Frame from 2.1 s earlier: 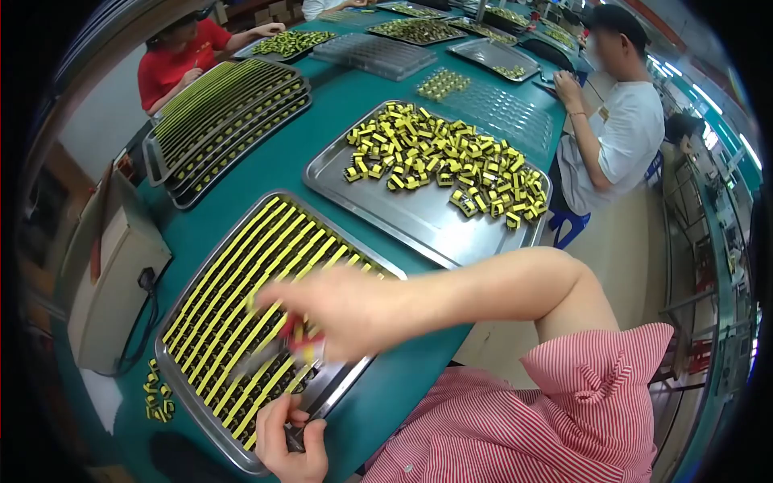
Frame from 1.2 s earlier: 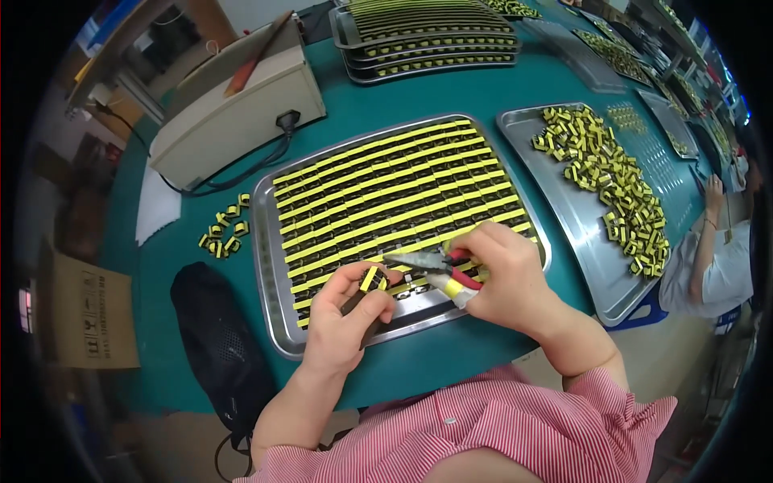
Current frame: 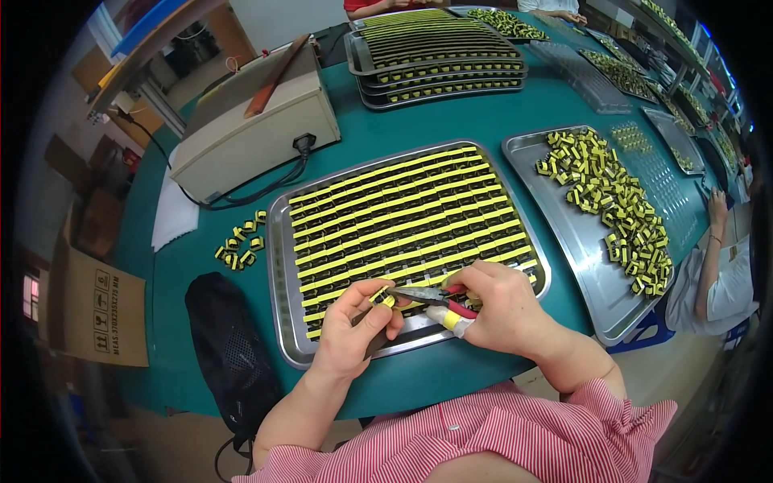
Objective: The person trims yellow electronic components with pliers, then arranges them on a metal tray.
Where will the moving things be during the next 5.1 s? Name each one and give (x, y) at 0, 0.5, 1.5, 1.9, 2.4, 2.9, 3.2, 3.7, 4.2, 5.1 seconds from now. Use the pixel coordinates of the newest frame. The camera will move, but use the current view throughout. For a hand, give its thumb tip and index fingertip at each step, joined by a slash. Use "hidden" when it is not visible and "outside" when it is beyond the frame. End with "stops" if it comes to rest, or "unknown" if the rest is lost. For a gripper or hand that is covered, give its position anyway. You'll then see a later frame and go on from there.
red-handled needle-nose pliers: (443, 298) (443, 282) (424, 362) (420, 373) (417, 373) (415, 377) (412, 375) (422, 393) (455, 298) (667, 239)
yellow and black component: (384, 298) (409, 311) (401, 332) (400, 341) (398, 343) (394, 345) (395, 346) (401, 336) (408, 325) (450, 309)
flat dark brown block: (370, 333) (388, 327) (380, 341) (385, 343) (388, 346) (390, 349) (386, 347) (380, 343) (373, 339) hidden
left hand: (387, 306)/(393, 284) (410, 327)/(412, 289) (336, 291)/(395, 274) (348, 295)/(401, 276) (357, 297)/(406, 283) (358, 298)/(415, 285) (370, 300)/(414, 287) (397, 327)/(408, 291) (406, 336)/(399, 308) (438, 323)/(447, 306)
right hand: (445, 314)/(457, 288) (424, 306)/(411, 315) (437, 341)/(415, 323) (431, 347)/(411, 332) (427, 351)/(408, 335) (423, 360)/(407, 339) (422, 363)/(405, 339) (435, 371)/(412, 353) (426, 339)/(416, 273) (639, 250)/(638, 220)

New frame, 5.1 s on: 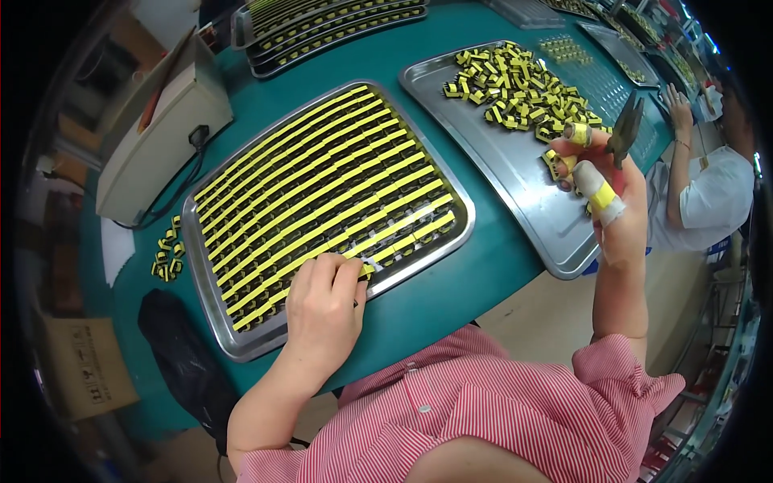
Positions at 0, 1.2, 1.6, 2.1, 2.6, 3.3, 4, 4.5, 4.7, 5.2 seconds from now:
red-handled needle-nose pliers: (620, 150) (479, 112) (414, 154) (334, 245) (364, 248) (367, 261) (373, 259) stops
yellow and black component: hidden hidden (375, 192) (311, 283) (305, 278) (304, 279) (308, 279) (312, 279) (313, 281) (302, 274)
flat dark brown block: hidden (306, 310) (291, 328) (281, 308) (280, 298) (281, 300) (285, 302) (288, 301) (288, 302) (281, 302)
left hand: (357, 286)/(357, 268) (319, 301)/(310, 282) (321, 304)/(300, 277) (319, 301)/(303, 271) (303, 288)/(299, 258) (312, 291)/(300, 266) (319, 291)/(306, 268) (313, 290)/(310, 267) (313, 291)/(312, 269) (308, 294)/(293, 258)
right hand: (582, 166)/(576, 129) (494, 125)/(492, 108) (385, 202)/(379, 163) (317, 290)/(314, 258) (364, 264)/(369, 227) (378, 271)/(375, 235) (381, 273)/(382, 238) (384, 274)/(382, 241) (385, 276)/(384, 243) (381, 270)/(383, 238)

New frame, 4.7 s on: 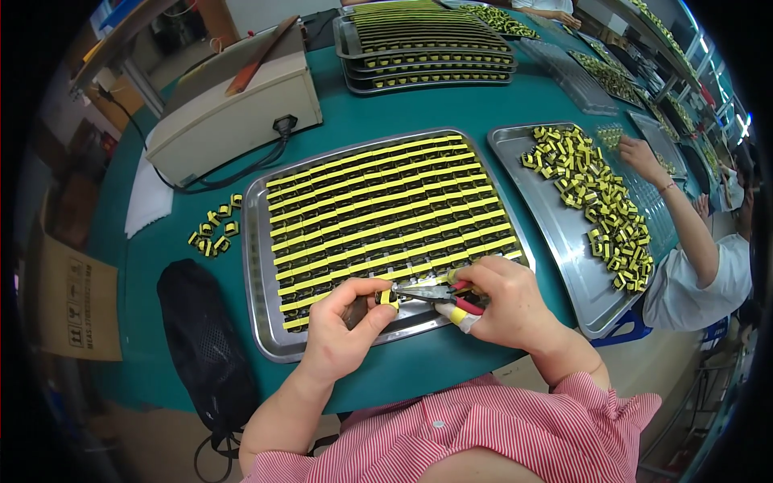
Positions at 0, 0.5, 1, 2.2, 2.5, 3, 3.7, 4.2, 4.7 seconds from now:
left hand: (386, 309)/(388, 288) (380, 310)/(375, 273) (374, 306)/(390, 264) (388, 314)/(382, 286) stops

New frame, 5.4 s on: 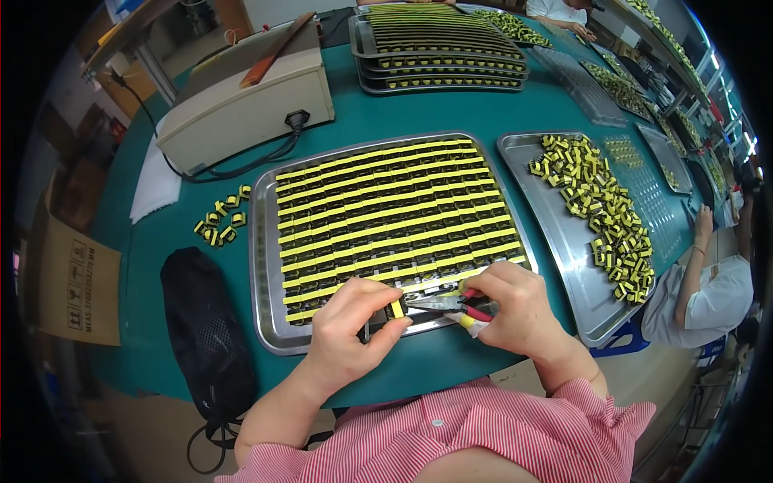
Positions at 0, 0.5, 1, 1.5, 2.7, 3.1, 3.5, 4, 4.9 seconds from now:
red-handled needle-nose pliers: (458, 304) (458, 305) (468, 287) (458, 272) (441, 360) (430, 367) (417, 374) (414, 377) (406, 391)
yellow and black component: (396, 308) (396, 301) (396, 294) (418, 304) (408, 334) (404, 336) (395, 340) (396, 344) (393, 349)
flat dark brown block: (366, 328) (364, 317) (362, 306) (384, 320) (387, 335) (388, 335) (389, 331) (391, 335) hidden
right hand: (466, 313)/(471, 290) (473, 312)/(473, 291) (450, 306)/(454, 275) (439, 289)/(418, 299) (419, 349)/(422, 326) (420, 345)/(418, 329) (419, 348)/(408, 334) (414, 359)/(408, 337) (415, 373)/(407, 351)

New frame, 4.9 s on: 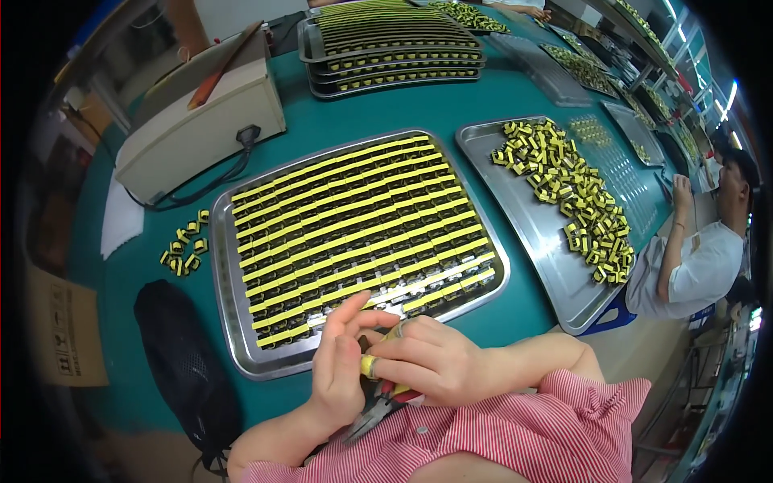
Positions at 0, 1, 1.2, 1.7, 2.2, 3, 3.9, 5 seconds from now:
red-handled needle-nose pliers: (384, 406) (508, 242) (518, 255) (517, 265) (515, 274) (503, 287) (553, 201) (342, 366)
yellow and black component: (365, 365) (351, 315) (375, 323) (389, 319) (389, 315) (391, 314) (377, 314) hidden
flat dark brown block: hidden (325, 336) (354, 350) hidden hidden hidden (232, 331) (301, 323)
left hand: (346, 337)/(366, 296) (353, 331)/(350, 299) (372, 334)/(377, 305) (377, 332)/(383, 312) (379, 330)/(383, 316) (381, 329)/(387, 314) (198, 303)/(224, 268) (331, 313)/(334, 302)
right hand: (391, 386)/(378, 366) (475, 267)/(458, 236) (482, 283)/(467, 244) (467, 307)/(470, 252) (476, 314)/(469, 258) (461, 329)/(453, 272) (548, 220)/(553, 200) (352, 345)/(340, 325)

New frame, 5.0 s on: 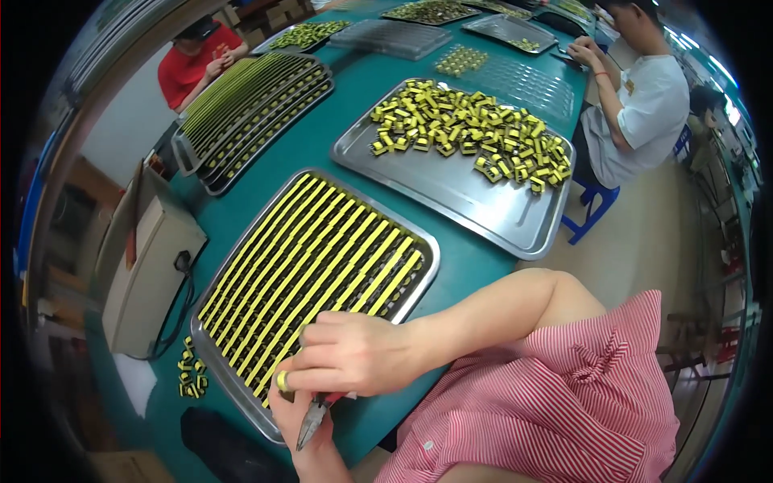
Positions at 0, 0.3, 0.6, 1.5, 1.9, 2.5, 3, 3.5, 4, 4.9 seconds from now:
red-handled needle-nose pliers: (321, 407) (336, 343) (336, 335) (331, 305) (330, 301) (332, 316) (335, 322) (335, 324) (341, 325) (341, 332)
yellow and black component: (285, 382) (308, 354) (322, 358) (328, 349) (325, 356) (293, 359) (289, 358) (294, 354) (293, 359) (294, 366)
flat dark brown block: (286, 387) (301, 376) (313, 385) (309, 388) (306, 387) (286, 382) (282, 383) (287, 380) (290, 385) (295, 392)
left hand: (302, 367)/(303, 358) (327, 361)/(298, 338) (334, 366)/(304, 350) (334, 366)/(304, 340) (339, 367)/(312, 346) (311, 362)/(288, 344) (308, 359)/(279, 348) (311, 359)/(283, 348) (312, 358)/(280, 357) (314, 360)/(281, 364)
right hand: (324, 386)/(298, 377) (342, 362)/(315, 325) (336, 362)/(319, 333) (337, 353)/(306, 317) (332, 353)/(313, 327) (337, 330)/(324, 300) (344, 332)/(328, 305) (345, 332)/(330, 305) (352, 329)/(337, 306) (352, 332)/(337, 316)

